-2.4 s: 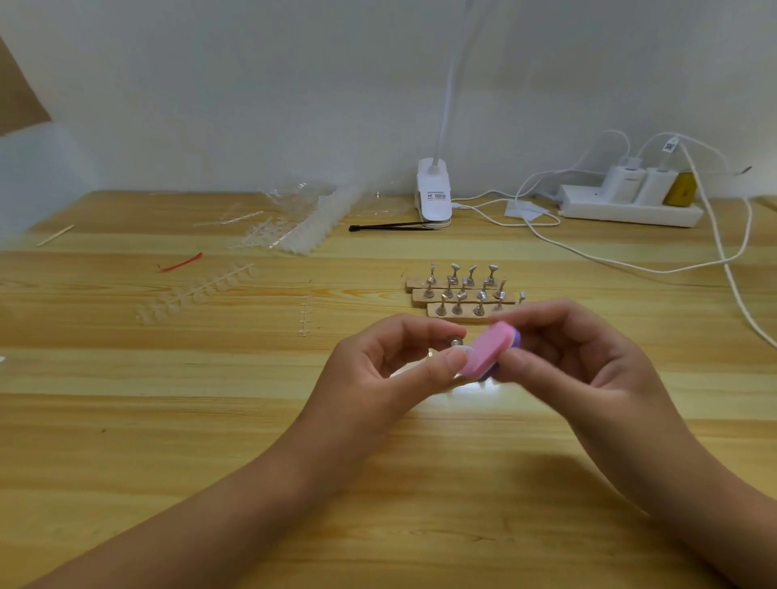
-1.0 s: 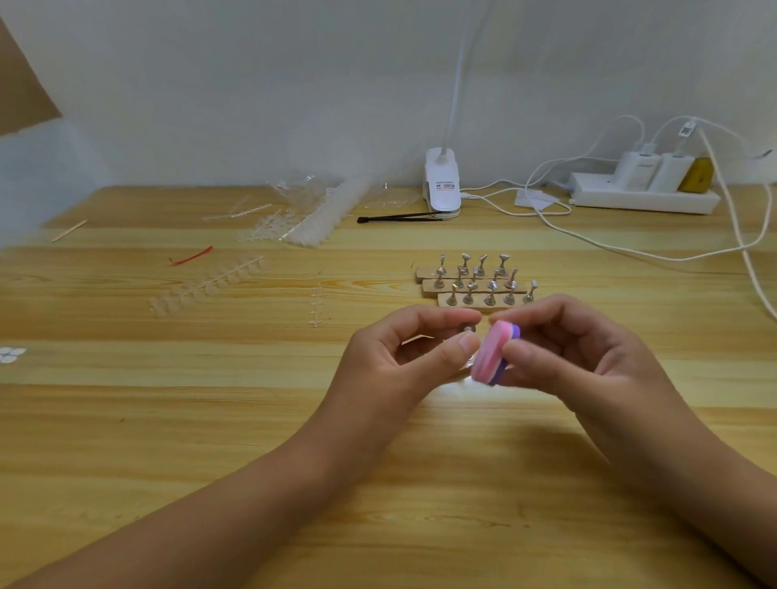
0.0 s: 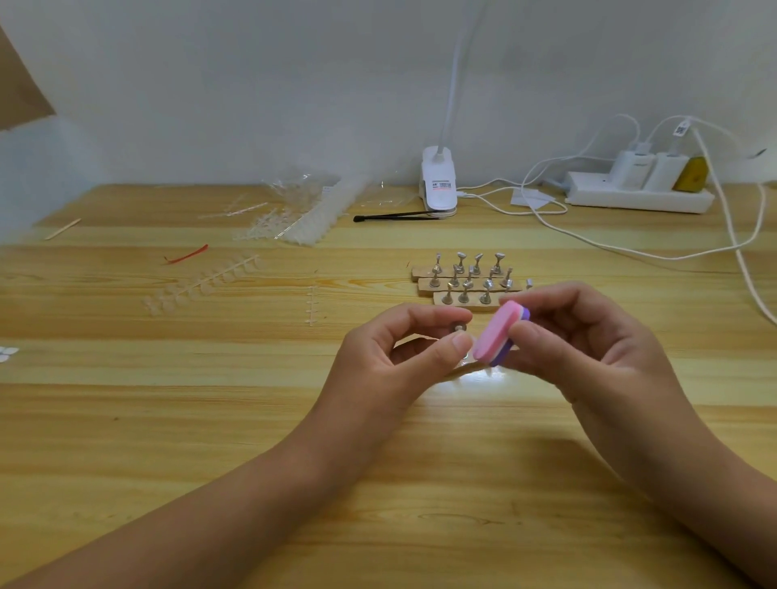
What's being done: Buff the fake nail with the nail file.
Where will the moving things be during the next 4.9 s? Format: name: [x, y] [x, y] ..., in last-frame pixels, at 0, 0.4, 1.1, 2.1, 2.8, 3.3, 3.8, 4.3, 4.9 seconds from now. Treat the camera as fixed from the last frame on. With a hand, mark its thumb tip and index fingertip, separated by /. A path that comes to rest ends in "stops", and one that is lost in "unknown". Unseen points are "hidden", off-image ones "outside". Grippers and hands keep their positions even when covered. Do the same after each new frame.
pink and purple nail buffer: [500, 333] [475, 363] [502, 333] [493, 348] [479, 363] [474, 365] [474, 355] [589, 252] [566, 267]
metal nail holder with fake nail: [460, 330] [464, 331] [472, 333] hidden [467, 332] [465, 331] [462, 329] [459, 328] [482, 331]
left hand: [462, 341]/[473, 317] [462, 335]/[470, 320] [474, 346]/[472, 321] [480, 351]/[479, 328] [467, 335]/[475, 318] [469, 342]/[473, 329] [463, 333]/[467, 318] [465, 327]/[453, 311] [489, 314]/[480, 327]
right hand: [522, 339]/[505, 316] [490, 359]/[487, 333] [532, 326]/[507, 299] [503, 349]/[500, 327] [498, 360]/[492, 333] [497, 366]/[495, 336] [489, 360]/[498, 333] [615, 249]/[611, 238] [594, 263]/[580, 251]

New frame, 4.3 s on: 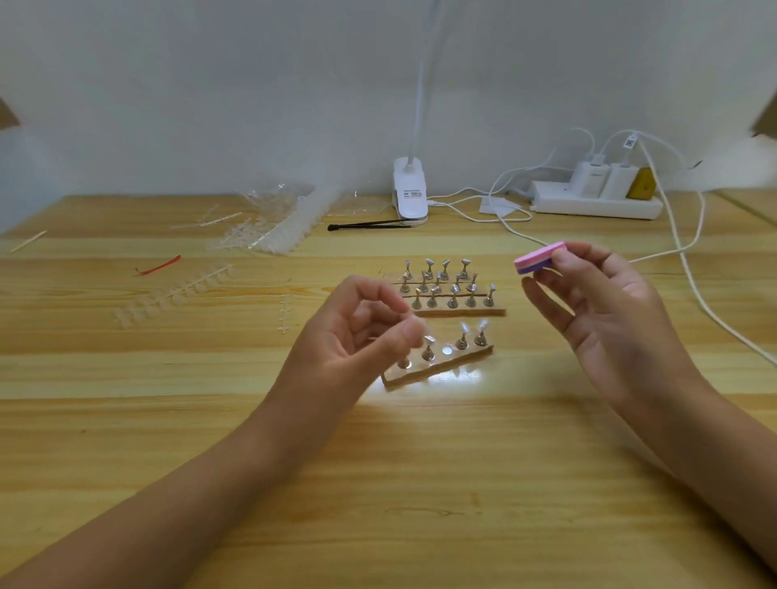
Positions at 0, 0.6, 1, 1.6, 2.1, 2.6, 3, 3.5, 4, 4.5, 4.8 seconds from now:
pink and purple nail buffer: [540, 257] [521, 271] [514, 277] [510, 279] [514, 276] [490, 298] [448, 346] [458, 336] [453, 347] stops
metal nail holder with fake nail: [419, 330] [449, 333] [448, 345] stops
metal nail holder with fake nail: [463, 338] [463, 338] [463, 338] [472, 337] [472, 340] [431, 332] [425, 334] [431, 342] stops
left hand: [422, 329]/[413, 314] [452, 317]/[444, 330] [448, 316]/[450, 331] [477, 342]/[468, 326] [473, 338]/[466, 334] [424, 318]/[436, 318] [426, 343]/[437, 324] [428, 347]/[435, 337] [433, 348]/[440, 327] [421, 334]/[436, 333] [424, 340]/[435, 337]
right hand: [561, 254]/[559, 244] [543, 268]/[533, 256] [537, 274]/[526, 260] [530, 276]/[521, 262] [533, 271]/[520, 260] [511, 293]/[496, 279] [468, 347]/[453, 313] [474, 336]/[457, 308] [469, 333]/[445, 308] [455, 348]/[443, 320] [466, 348]/[459, 326]

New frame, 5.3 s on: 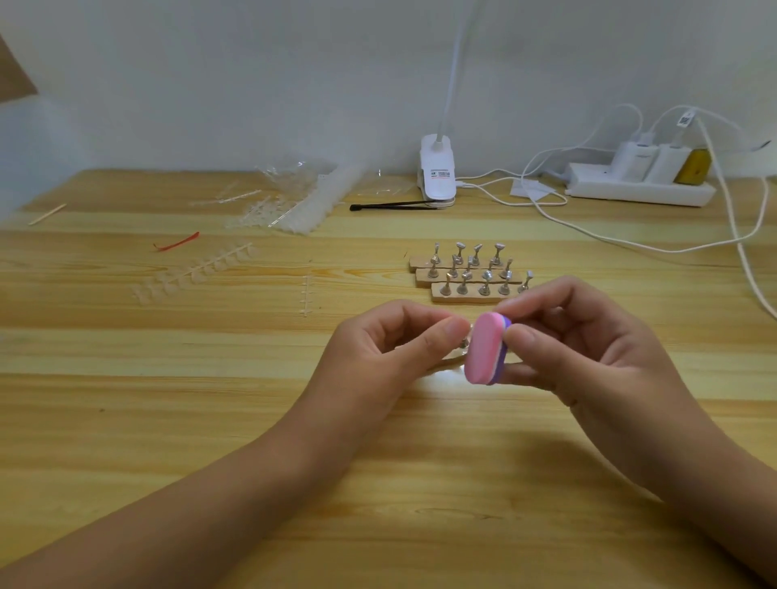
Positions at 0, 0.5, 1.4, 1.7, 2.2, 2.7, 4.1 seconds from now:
pink and purple nail buffer: [488, 349] [507, 333] [511, 324] [477, 361] [589, 250] [544, 291] [518, 365]
metal nail holder with fake nail: [467, 335] [478, 325] hidden hidden [469, 321] [432, 281] [496, 368]
left hand: [457, 320]/[467, 322] [478, 340]/[485, 315] [468, 329]/[476, 321] [468, 328]/[476, 325] [468, 333]/[480, 309] [441, 303]/[448, 265] [498, 376]/[508, 381]
right hand: [508, 340]/[505, 320] [542, 330]/[510, 300] [541, 328]/[518, 300] [517, 352]/[491, 320] [610, 244]/[588, 231] [570, 286]/[533, 278] [518, 349]/[498, 333]

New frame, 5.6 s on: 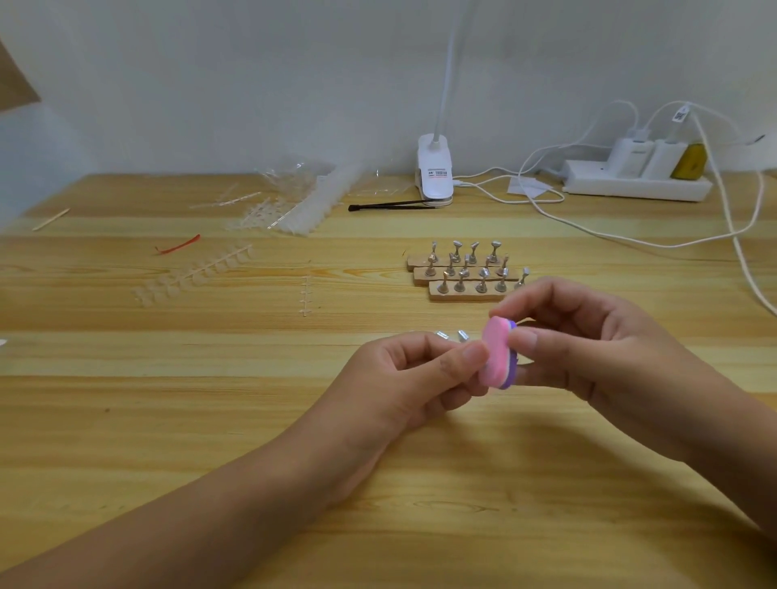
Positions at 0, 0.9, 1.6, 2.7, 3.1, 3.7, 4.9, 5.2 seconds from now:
pink and purple nail buffer: [499, 352] [503, 383] [511, 360] [508, 345] [512, 337] [472, 364] [499, 329] [480, 355]
metal nail holder with fake nail: hidden hidden [475, 351] [462, 327] [461, 326] hidden hidden hidden
left hand: [494, 353]/[492, 373] [491, 357]/[490, 362] [463, 338]/[477, 347] [454, 309]/[473, 318] [451, 310]/[479, 317] [463, 324]/[472, 321] stops
right hand: [526, 348]/[494, 327] [524, 371]/[504, 345] [504, 348]/[512, 333] [524, 331]/[492, 314] [524, 332]/[498, 298] [500, 368]/[492, 330] [533, 335]/[510, 297] [515, 351]/[493, 316]

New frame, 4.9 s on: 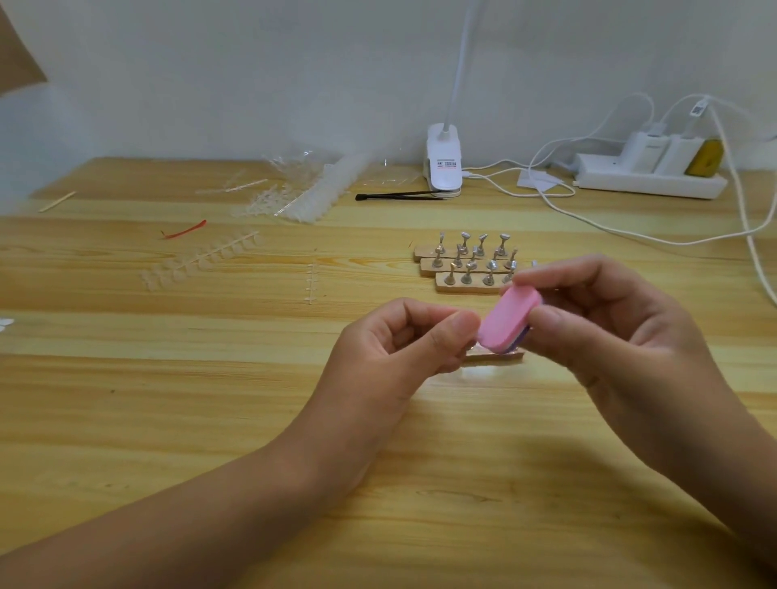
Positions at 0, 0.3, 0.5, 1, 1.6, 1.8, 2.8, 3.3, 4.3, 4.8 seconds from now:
pink and purple nail buffer: [509, 319] [489, 345] [492, 342] [580, 247] [575, 255] [566, 261] [557, 272] stops
metal nail holder with fake nail: hidden hidden hidden hidden [459, 330] [449, 416] [472, 422] [511, 324] [492, 339] [492, 339]
left hand: [473, 319]/[478, 313] [470, 315]/[479, 315] [466, 318]/[476, 315] [472, 327]/[478, 327] [477, 308]/[464, 316] [486, 271]/[476, 281] [475, 438]/[455, 414] [536, 333]/[507, 315] [517, 330]/[493, 313] [520, 350]/[505, 324]
right hand: [545, 326]/[521, 287] [526, 342]/[503, 306] [525, 341]/[504, 303] [613, 243]/[609, 218] [610, 246]/[583, 230] [601, 254]/[574, 236] [584, 261]/[562, 242] [590, 258]/[568, 238] [576, 256]/[568, 238] [580, 254]/[566, 238]

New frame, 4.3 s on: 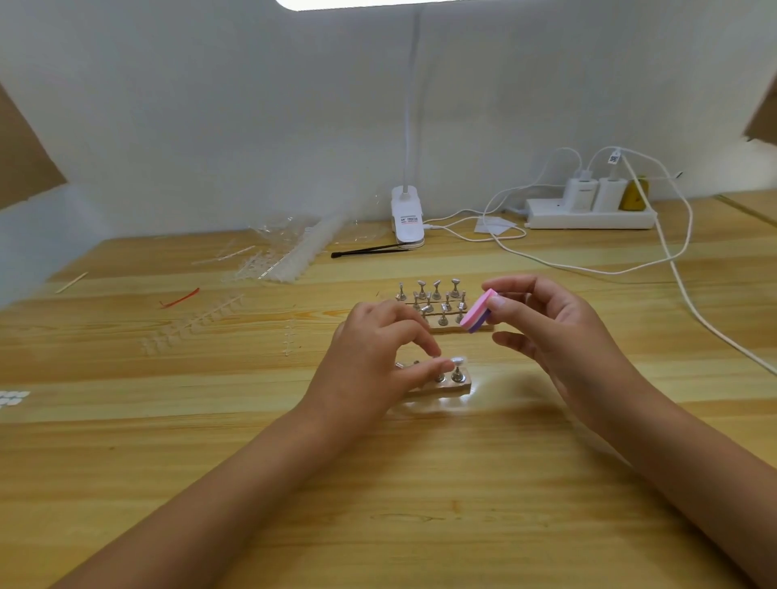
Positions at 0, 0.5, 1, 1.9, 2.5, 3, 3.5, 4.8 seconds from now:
pink and purple nail buffer: [478, 311] [477, 310] [484, 300] [440, 327] [429, 341] [438, 336] [443, 324] [440, 341]
metal nail holder with fake nail: [458, 370] [459, 371] [411, 314] [409, 322] [409, 323] [414, 325] [415, 324] [423, 327]
left hand: [453, 364]/[438, 351] [465, 382]/[451, 359] [426, 330]/[421, 326] [414, 337]/[424, 314] [421, 334]/[421, 316] [421, 336]/[421, 314] [421, 341]/[420, 321] [422, 334]/[434, 307]
right hand: [490, 299]/[484, 284] [490, 297]/[481, 284] [499, 294]/[483, 279] [460, 332]/[449, 307] [450, 342]/[435, 314] [457, 331]/[446, 312] [465, 326]/[449, 300] [460, 337]/[450, 315]

